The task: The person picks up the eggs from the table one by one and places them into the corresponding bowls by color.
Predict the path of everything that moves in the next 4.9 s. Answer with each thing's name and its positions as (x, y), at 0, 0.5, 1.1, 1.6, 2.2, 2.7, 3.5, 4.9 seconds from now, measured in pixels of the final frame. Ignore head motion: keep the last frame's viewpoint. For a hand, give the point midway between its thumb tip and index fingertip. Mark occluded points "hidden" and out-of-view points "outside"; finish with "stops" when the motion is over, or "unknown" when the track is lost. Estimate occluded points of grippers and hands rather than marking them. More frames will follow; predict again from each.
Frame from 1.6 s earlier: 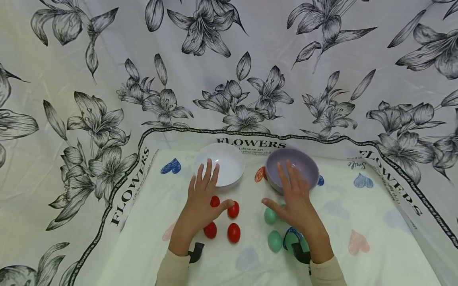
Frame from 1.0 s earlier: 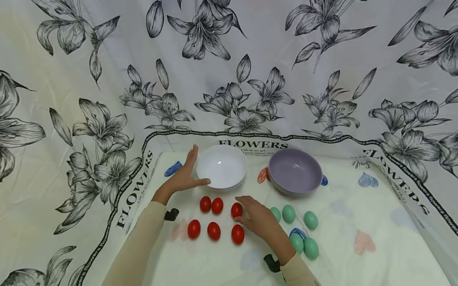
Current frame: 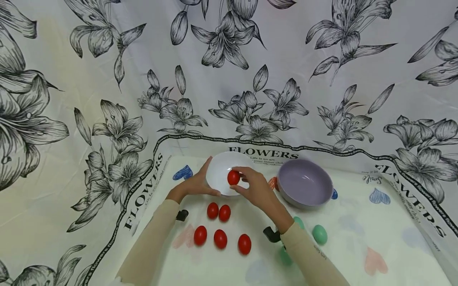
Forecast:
red egg: (233, 177) (227, 168) (223, 171) (225, 172) (234, 180) stops
red egg: (244, 244) (244, 244) (244, 244) (244, 244) (244, 244) (245, 244) (245, 223) (228, 169)
right hand: (227, 181) (221, 170) (218, 172) (220, 174) (230, 197) (236, 244) (239, 226) (222, 170)

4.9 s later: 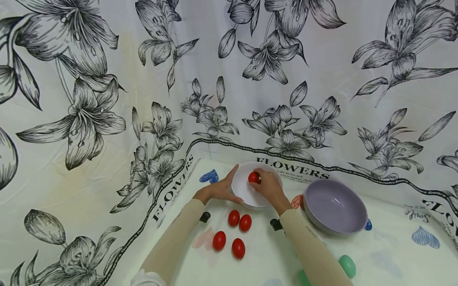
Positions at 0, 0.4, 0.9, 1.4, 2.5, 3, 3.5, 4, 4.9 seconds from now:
red egg: (254, 178) (254, 181) (254, 181) (260, 185) stops
red egg: (238, 249) (238, 249) (238, 249) (238, 249) (238, 249) (240, 247) (243, 238) (260, 181) (251, 172)
right hand: (248, 178) (248, 181) (249, 180) (260, 172) (232, 247) (232, 250) (236, 241) (253, 184) (245, 172)

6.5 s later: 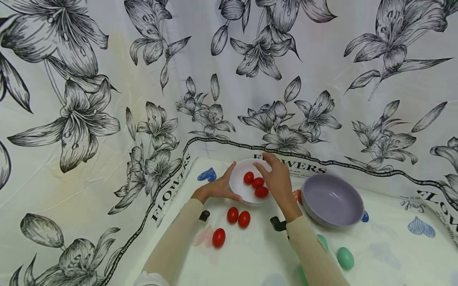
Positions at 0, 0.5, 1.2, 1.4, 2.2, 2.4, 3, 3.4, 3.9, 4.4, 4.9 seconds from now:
red egg: (244, 219) (244, 219) (244, 219) (244, 219) (243, 218) (242, 216) (250, 181) (243, 179) (239, 182) stops
right hand: (254, 160) (264, 183) (239, 220) (238, 220) (237, 220) (236, 217) (245, 183) (236, 179) stops

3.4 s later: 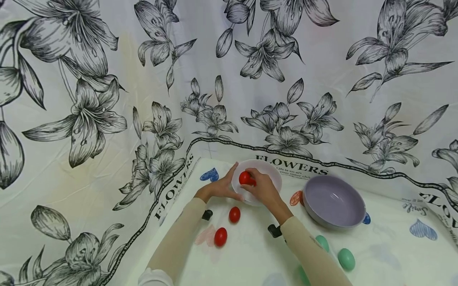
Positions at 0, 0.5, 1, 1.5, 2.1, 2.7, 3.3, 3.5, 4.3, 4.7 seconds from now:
right hand: (239, 179) (235, 184) (236, 183) (237, 182) (239, 177) (233, 199) (228, 218) (229, 218) (229, 217) (234, 217)

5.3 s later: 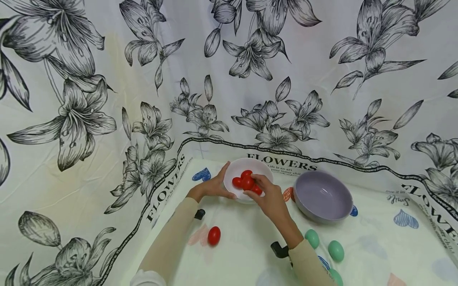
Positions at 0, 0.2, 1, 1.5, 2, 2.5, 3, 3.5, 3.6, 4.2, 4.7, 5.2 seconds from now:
red egg: (214, 236) (214, 236) (214, 236) (214, 236) (214, 236) (214, 236) (214, 236) (214, 236) (214, 236) (214, 236) (215, 235) (242, 205)
right hand: (243, 186) (244, 181) (236, 187) (235, 187) (235, 187) (236, 187) (246, 180) (246, 194) (237, 202) (208, 238) (209, 236) (237, 208)

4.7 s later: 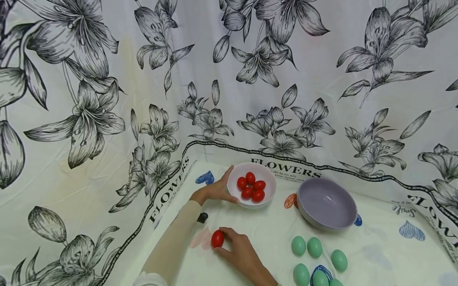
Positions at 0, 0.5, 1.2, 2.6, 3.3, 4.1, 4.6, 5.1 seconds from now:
red egg: (218, 238) (245, 209) (243, 184) (239, 191) stops
right hand: (212, 239) (240, 212) (239, 187) (239, 189) (332, 190) (344, 208) stops

